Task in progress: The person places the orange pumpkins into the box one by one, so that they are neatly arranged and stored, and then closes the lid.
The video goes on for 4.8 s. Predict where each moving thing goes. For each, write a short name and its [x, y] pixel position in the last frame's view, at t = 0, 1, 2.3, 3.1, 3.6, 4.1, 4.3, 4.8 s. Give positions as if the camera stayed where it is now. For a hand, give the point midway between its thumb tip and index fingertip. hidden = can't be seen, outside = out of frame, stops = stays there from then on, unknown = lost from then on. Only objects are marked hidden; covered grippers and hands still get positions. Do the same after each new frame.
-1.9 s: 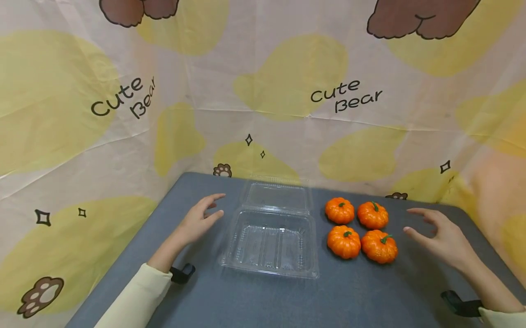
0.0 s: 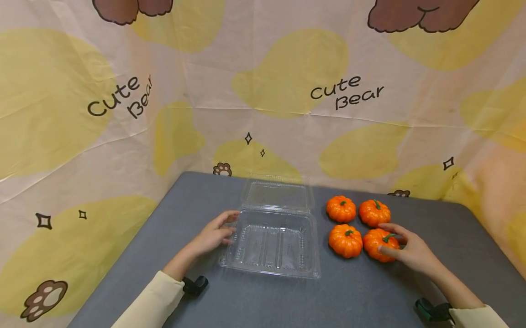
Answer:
small orange pumpkin: [381, 245] [385, 236] [331, 216] [292, 224] [269, 234] [255, 245] [254, 248] [253, 250]
right hand: [375, 237] [382, 229] [327, 210] [288, 219] [265, 229] [249, 240] [248, 243] [246, 246]

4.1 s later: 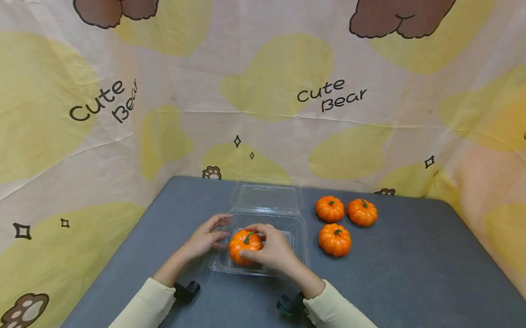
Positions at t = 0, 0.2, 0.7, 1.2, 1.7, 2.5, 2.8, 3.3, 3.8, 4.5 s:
right hand: [239, 243] [238, 245] [236, 249] [235, 250] [236, 244] [266, 224] [281, 218] [307, 218] [323, 221] [326, 230]

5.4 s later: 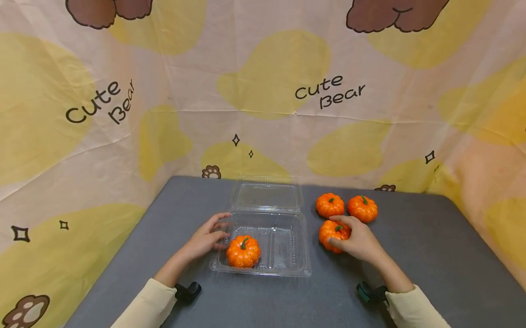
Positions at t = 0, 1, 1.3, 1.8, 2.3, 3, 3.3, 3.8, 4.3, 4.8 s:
small orange pumpkin: [334, 236] [313, 226] [302, 228] [283, 240] [276, 250] stops
right hand: [327, 230] [304, 221] [293, 225] [273, 238] [265, 250] [264, 253] [265, 254] [266, 253] [264, 247] [273, 230]

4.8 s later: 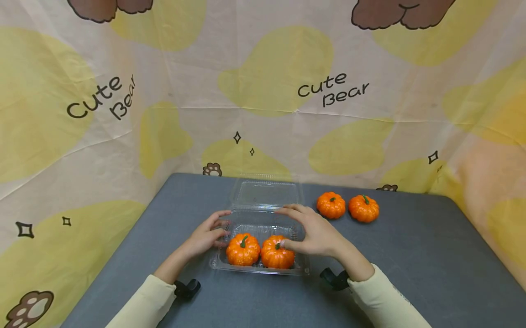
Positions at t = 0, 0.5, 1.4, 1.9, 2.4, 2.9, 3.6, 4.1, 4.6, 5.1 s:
small orange pumpkin: [364, 209] [364, 209] [364, 209] [364, 209] [364, 209] [364, 209] [365, 209] [365, 208] [364, 204] [354, 196]
right hand: [274, 228] [292, 210] [334, 188] [355, 186] [365, 191] [364, 196] [363, 200] [365, 198] [363, 195] [353, 188]

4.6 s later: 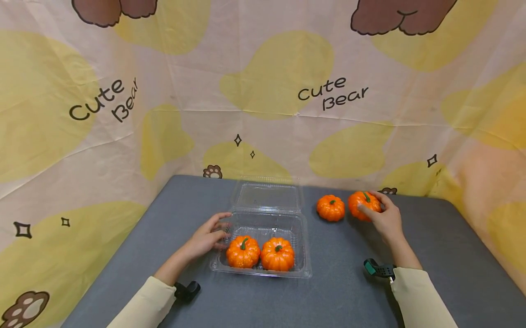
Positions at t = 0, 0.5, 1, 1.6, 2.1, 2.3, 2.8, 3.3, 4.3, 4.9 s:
small orange pumpkin: [364, 206] [354, 198] [337, 196] [307, 194] [278, 193] [272, 198] [260, 208] [253, 218] [250, 222] [248, 224]
right hand: [362, 198] [352, 191] [335, 189] [303, 191] [275, 192] [267, 196] [255, 208] [249, 217] [245, 222] [244, 223]

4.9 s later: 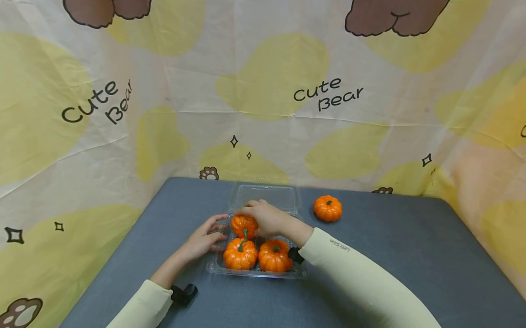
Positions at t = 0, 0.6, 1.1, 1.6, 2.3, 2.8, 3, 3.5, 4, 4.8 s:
right hand: [241, 225] [239, 228] [241, 225] [253, 220] [276, 207] [295, 201] [303, 199] [321, 198] [325, 199] [326, 203]

